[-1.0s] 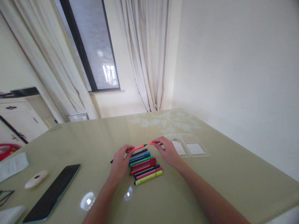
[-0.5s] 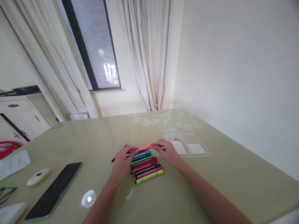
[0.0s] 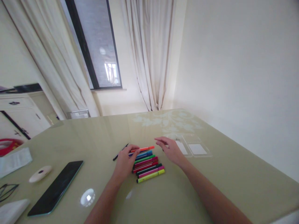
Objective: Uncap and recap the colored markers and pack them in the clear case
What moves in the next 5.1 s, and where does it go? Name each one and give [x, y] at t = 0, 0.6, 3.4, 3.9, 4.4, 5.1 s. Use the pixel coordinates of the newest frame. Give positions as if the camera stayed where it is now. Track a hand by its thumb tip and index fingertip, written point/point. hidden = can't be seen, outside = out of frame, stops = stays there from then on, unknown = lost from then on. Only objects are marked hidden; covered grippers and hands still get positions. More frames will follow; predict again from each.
yellow marker: [151, 176] [151, 176] [154, 173] [150, 176] [150, 176] [158, 172]
bright green marker: [144, 159] [144, 159] [150, 155] [146, 159] [145, 159] hidden
orange marker: [143, 149] [143, 157] hidden [146, 156] [145, 157] hidden
black marker: [120, 152] [127, 147] hidden hidden hidden hidden
dark purple marker: [140, 151] [140, 151] hidden [144, 148] stops
orange marker cap: [151, 147] [151, 155] hidden hidden hidden hidden
black marker cap: [163, 150] [161, 143] hidden hidden hidden hidden
left hand: [139, 149]/[139, 150] [126, 149]/[127, 149] [155, 157]/[146, 145] [139, 150]/[138, 146] [138, 144]/[140, 141] [167, 168]/[155, 149]
right hand: [158, 142]/[155, 142] [161, 145]/[159, 144] [167, 137]/[163, 135] [151, 147]/[150, 142] [149, 152]/[147, 147] [181, 136]/[181, 138]

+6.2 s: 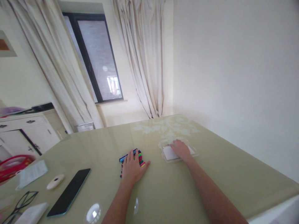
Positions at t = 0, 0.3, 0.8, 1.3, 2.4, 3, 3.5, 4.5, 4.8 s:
yellow marker: [146, 164] [141, 162] [133, 159] [133, 161] [150, 155] [148, 152] [147, 157] stops
pink marker: hidden hidden hidden hidden [129, 164] [129, 164] [129, 164] [136, 159] [139, 154]
light blue marker: [127, 157] [119, 158] [120, 155] [121, 152] stops
dark purple marker: [128, 155] [120, 154] [120, 152] stops
clear plastic case: [178, 150] [170, 151] [160, 153] stops
left hand: [148, 161]/[136, 150] [138, 156]/[129, 149] [127, 148]/[126, 143] [134, 164]/[133, 164] [148, 170]/[151, 166] [147, 170]/[151, 164] [148, 169]/[152, 165] [136, 160]/[137, 161] [139, 156]/[139, 155]
right hand: [172, 144]/[172, 144] [166, 146]/[166, 145] [158, 151]/[159, 146] [159, 151]/[159, 147] [148, 143]/[149, 145] [148, 144]/[147, 143] [148, 152]/[146, 149] [144, 151]/[144, 151] [140, 150]/[142, 149]

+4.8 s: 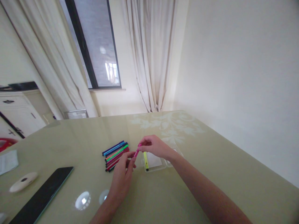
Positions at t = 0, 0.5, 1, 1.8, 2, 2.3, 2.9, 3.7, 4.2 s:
pink marker: [136, 155] [141, 153] [149, 157] [145, 161] stops
dark green marker: [120, 162] [120, 162] [120, 162] [128, 161] [132, 157] [138, 153] [151, 155] [150, 161] [149, 162]
red marker: [118, 162] [118, 162] [118, 162] [118, 162] [118, 162] [118, 162] [118, 162] [118, 162] [131, 158]
left hand: [136, 156]/[136, 154] [137, 158]/[141, 154] [144, 173]/[152, 164] [126, 162]/[126, 163] [132, 157]/[133, 156] [137, 157]/[139, 155] [146, 173]/[151, 165] [141, 164]/[145, 160] [131, 158]/[132, 160]
right hand: [137, 149]/[139, 148] [140, 141]/[142, 140] [147, 148]/[146, 147] [147, 144]/[147, 146] [140, 151]/[141, 151] [141, 141]/[142, 141] [148, 144]/[150, 146] [148, 150]/[147, 152] [149, 154]/[146, 152]

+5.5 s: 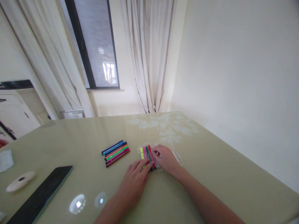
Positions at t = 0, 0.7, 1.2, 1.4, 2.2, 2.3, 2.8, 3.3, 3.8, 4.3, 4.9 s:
brown marker: [118, 159] [118, 159] [126, 157] [138, 154] [154, 147] [157, 150] [153, 157] stops
magenta marker: [117, 157] [117, 157] [117, 157] [117, 157] [117, 157] [117, 157] [117, 157] [117, 157] [122, 156] [149, 153] [156, 157]
left hand: [145, 174]/[153, 164] [143, 174]/[155, 164] [123, 157]/[123, 159] [136, 157]/[137, 159] [148, 170]/[150, 157] [149, 175]/[153, 162] [150, 175]/[154, 162] [154, 176]/[155, 163] [118, 156]/[117, 158] [145, 163]/[148, 160] [151, 177]/[155, 164]
right hand: [154, 152]/[152, 155] [152, 157]/[152, 160] [152, 155]/[150, 156] [147, 153]/[147, 158] [156, 141]/[155, 144] [157, 142]/[156, 144] [153, 152]/[152, 151] [155, 154]/[151, 154] [157, 154]/[151, 154] [150, 146]/[151, 152] [154, 150]/[154, 152]

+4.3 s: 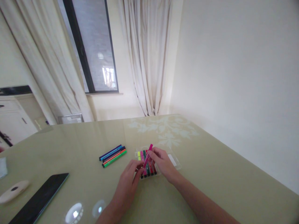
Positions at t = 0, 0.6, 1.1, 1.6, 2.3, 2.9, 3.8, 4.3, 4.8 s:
magenta marker: [147, 158] [155, 161] [155, 162] [150, 162] stops
bright green marker: [115, 159] [115, 159] [115, 159] [123, 156] [162, 153] [155, 162] stops
orange marker: [114, 157] [114, 157] [114, 157] [114, 157] [114, 157] [114, 157] [148, 158] [158, 162] [158, 162]
clear plastic case: [158, 162] [158, 162] [158, 162] [154, 162] stops
orange marker cap: [123, 151] [123, 151] [123, 151] [123, 151] [123, 151] [123, 151] [150, 151] [155, 151] [155, 152]
left hand: [144, 168]/[147, 165] [150, 182]/[154, 168] [137, 167]/[140, 159] [118, 159]/[119, 158] [149, 176]/[153, 166] [146, 177]/[157, 169] [147, 163]/[149, 164] [155, 175]/[161, 168] [153, 174]/[162, 167]
right hand: [149, 150]/[149, 157] [154, 154]/[153, 156] [155, 159]/[152, 161] [151, 162]/[149, 160] [159, 147]/[160, 151] [155, 158]/[155, 161] [147, 157]/[143, 162] [156, 154]/[156, 158] [158, 157]/[158, 161]

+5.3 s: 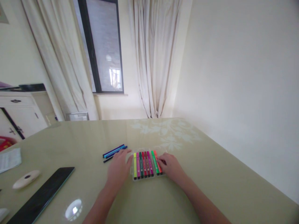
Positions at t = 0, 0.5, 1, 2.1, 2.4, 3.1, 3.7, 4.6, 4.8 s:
black marker: [112, 157] [129, 152] [153, 156] [161, 163] stops
blue marker: [116, 152] [116, 152] [116, 152] [116, 152] [116, 152] [116, 152] [155, 160] [162, 163] [161, 164]
black marker cap: [129, 148] [133, 147] [155, 146] [156, 153] stops
left hand: [130, 156]/[130, 152] [126, 154]/[128, 156] [152, 165]/[153, 157] [153, 176]/[161, 166] [153, 176]/[162, 168] [114, 156]/[115, 152] [152, 165]/[156, 163] [156, 179]/[163, 168] [157, 178]/[163, 170]
right hand: [158, 159]/[157, 165] [156, 158]/[155, 164] [153, 154]/[153, 157] [158, 158]/[157, 157] [159, 158]/[157, 160] [162, 159]/[157, 160] [155, 152]/[153, 157] [159, 154]/[160, 159] [159, 155]/[161, 163]

